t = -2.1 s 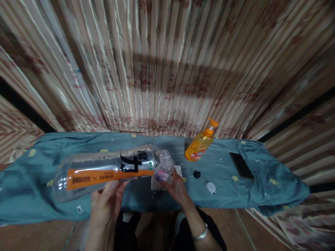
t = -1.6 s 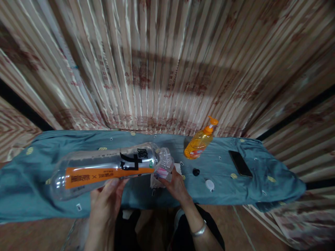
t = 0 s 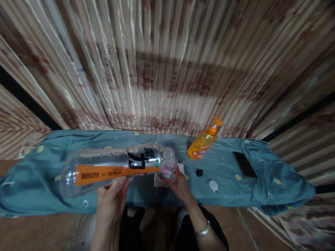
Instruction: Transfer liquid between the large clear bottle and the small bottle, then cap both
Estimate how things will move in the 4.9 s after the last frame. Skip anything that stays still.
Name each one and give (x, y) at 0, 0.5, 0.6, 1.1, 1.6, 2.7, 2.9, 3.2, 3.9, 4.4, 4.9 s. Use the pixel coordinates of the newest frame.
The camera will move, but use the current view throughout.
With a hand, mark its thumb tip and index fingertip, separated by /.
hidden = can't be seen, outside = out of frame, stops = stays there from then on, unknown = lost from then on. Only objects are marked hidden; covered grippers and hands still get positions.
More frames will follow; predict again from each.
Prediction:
large clear bottle with orange label: (113, 168) (115, 167) (115, 167) (114, 168) (113, 167) (114, 164) (115, 162) (116, 159) (122, 151) (118, 158) (114, 161)
left hand: (130, 174)/(118, 173) (129, 175)/(120, 170) (128, 174)/(121, 172) (127, 174)/(118, 169) (127, 173)/(118, 169) (126, 171)/(118, 172) (128, 172)/(118, 168) (129, 168)/(119, 164) (132, 158)/(124, 158) (131, 165)/(120, 168) (124, 165)/(120, 170)

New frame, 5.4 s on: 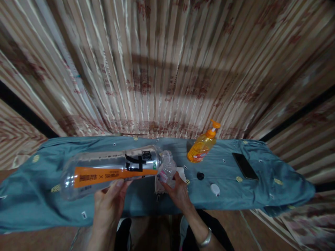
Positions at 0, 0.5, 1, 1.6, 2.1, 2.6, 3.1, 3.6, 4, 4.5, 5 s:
left hand: (124, 176)/(119, 176) (123, 175)/(119, 176) (123, 176)/(118, 176) (121, 177)/(115, 178) (123, 176)/(118, 180) (123, 178)/(116, 179) (125, 178)/(114, 176) (125, 178)/(114, 177) (125, 178)/(113, 173) (127, 179)/(114, 171) (126, 179)/(114, 177)

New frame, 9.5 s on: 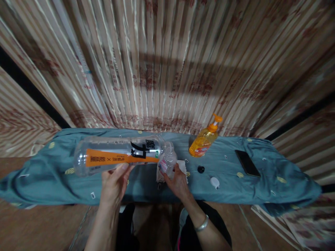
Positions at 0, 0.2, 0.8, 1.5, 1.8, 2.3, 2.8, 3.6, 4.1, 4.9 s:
left hand: (132, 164)/(120, 158) (132, 163)/(120, 157) (132, 162)/(122, 161) (132, 161)/(123, 161) (131, 160)/(123, 162) (130, 162)/(121, 163) (128, 161)/(122, 164) (129, 162)/(120, 167) (130, 163)/(121, 164) (131, 162)/(120, 156)

